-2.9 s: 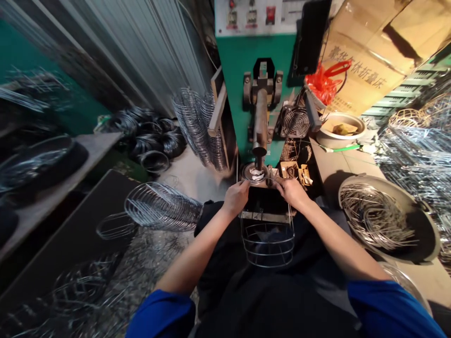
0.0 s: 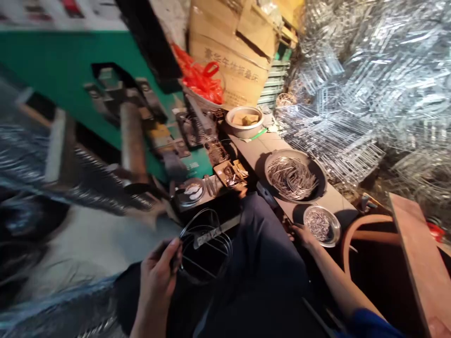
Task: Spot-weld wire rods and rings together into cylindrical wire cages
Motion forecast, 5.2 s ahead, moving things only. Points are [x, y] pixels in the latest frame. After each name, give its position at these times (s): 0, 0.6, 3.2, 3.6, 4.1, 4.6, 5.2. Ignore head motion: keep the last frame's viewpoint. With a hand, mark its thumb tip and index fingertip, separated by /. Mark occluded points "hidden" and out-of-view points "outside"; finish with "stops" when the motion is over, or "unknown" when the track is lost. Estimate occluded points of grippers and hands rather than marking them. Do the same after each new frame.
cylindrical wire cage with flat metal strip: [206, 244] [177, 278] [176, 294] [196, 274] [209, 262] [213, 262] [205, 254]
metal pliers: [289, 226] [226, 240] hidden hidden hidden hidden hidden
left hand: [182, 239]/[178, 245] [143, 270]/[149, 278] [135, 262]/[148, 265] [156, 249]/[167, 252] [174, 248]/[180, 245] [178, 246]/[183, 247] [164, 229]/[169, 230]
right hand: [290, 223]/[288, 226] [232, 251]/[228, 234] [246, 199]/[244, 189] [195, 233]/[200, 229] [202, 225]/[201, 221] [207, 224]/[207, 223] [195, 210]/[198, 211]

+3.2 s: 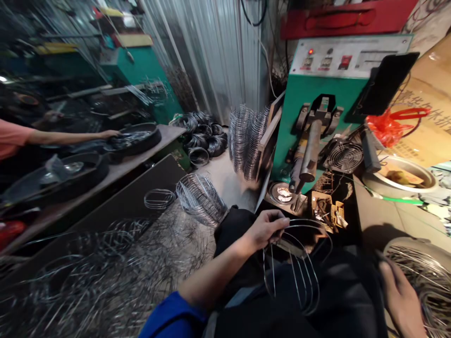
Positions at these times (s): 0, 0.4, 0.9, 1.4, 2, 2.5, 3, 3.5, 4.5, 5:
cylindrical wire cage with flat metal strip: [296, 263] [278, 259] [283, 261] [284, 265] [290, 253] [292, 248] [295, 248] [294, 248] [295, 245] [292, 241]
left hand: [291, 219]/[283, 225] [272, 216]/[270, 223] [271, 224]/[274, 226] [272, 225]/[273, 229] [279, 208]/[279, 212] [281, 200]/[282, 204] stops
right hand: [372, 259]/[365, 244] [297, 232]/[295, 231] [298, 230]/[295, 226] [299, 233]/[296, 231] [306, 217]/[302, 218] [309, 209]/[305, 209] [311, 205]/[307, 205] [310, 203]/[306, 204] [311, 203]/[306, 202] [309, 203]/[305, 200]

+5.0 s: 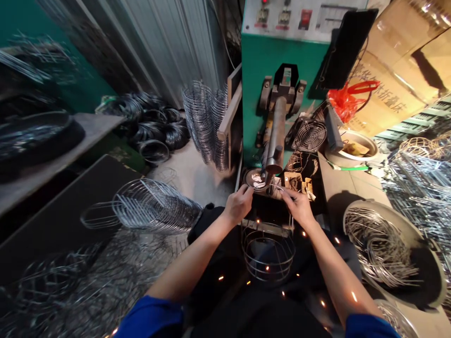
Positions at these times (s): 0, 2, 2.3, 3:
cylindrical wire cage with flat metal strip: [268, 237] [248, 216] [254, 214] [258, 207]
left hand: [250, 193]/[252, 197] [243, 235]/[228, 220] [246, 229]/[229, 216] [249, 219]/[235, 209]

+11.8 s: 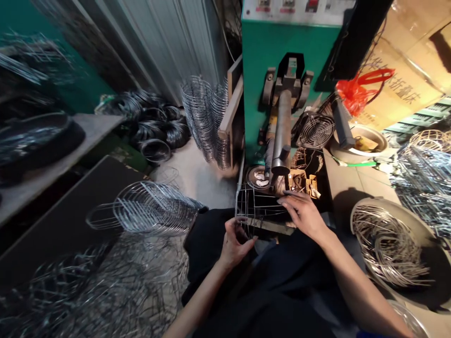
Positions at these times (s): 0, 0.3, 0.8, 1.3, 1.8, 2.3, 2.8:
cylindrical wire cage with flat metal strip: [264, 212] [264, 211] [267, 210] [258, 203] [257, 201] stops
left hand: [253, 237]/[240, 222] [255, 236]/[239, 222] [259, 232]/[246, 225] [251, 226]/[238, 225] [250, 222]/[236, 221] [249, 220]/[236, 219] [249, 217]/[235, 215]
right hand: [285, 205]/[277, 203] [284, 215]/[272, 206] [284, 212]/[275, 207] [279, 205]/[272, 202] [277, 196]/[269, 193] [277, 193]/[277, 192] [282, 191]/[281, 194]

